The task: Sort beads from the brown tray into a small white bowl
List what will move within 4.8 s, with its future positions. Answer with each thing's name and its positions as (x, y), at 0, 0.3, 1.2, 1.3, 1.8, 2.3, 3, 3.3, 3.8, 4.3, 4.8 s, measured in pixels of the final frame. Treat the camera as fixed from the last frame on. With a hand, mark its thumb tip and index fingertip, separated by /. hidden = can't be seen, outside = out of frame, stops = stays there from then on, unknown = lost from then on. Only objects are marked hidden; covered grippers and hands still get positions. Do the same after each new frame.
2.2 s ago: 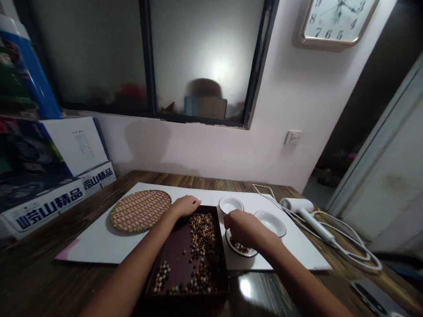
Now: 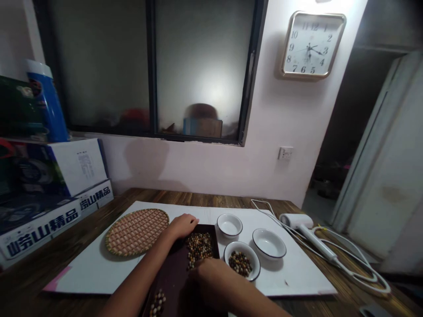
pinch of small brown beads: hidden hidden hidden hidden (188, 283) (190, 280) (194, 275) (219, 253) (206, 267) (190, 283) hidden
right hand: (204, 292)/(197, 289) (209, 279)/(205, 280) (201, 295)/(195, 293) (202, 292)/(196, 292) (197, 293)/(190, 299) unknown

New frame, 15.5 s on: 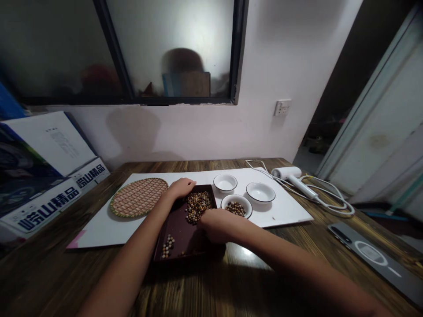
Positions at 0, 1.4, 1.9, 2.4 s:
pinch of small brown beads: hidden hidden (200, 226) (223, 198)
right hand: (210, 234)/(205, 234) (213, 228)/(208, 232) (211, 243)/(208, 244) (230, 204)/(223, 206)

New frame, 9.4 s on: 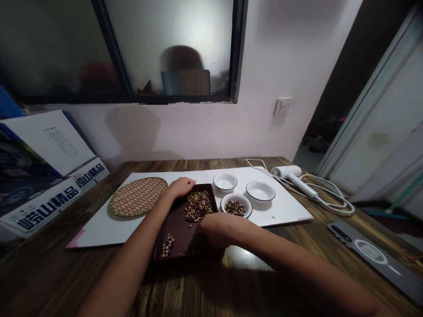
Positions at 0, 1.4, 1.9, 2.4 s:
pinch of small brown beads: hidden (201, 220) (203, 216) (227, 188)
right hand: (213, 242)/(207, 240) (212, 233)/(207, 230) (214, 234)/(208, 247) (234, 195)/(227, 196)

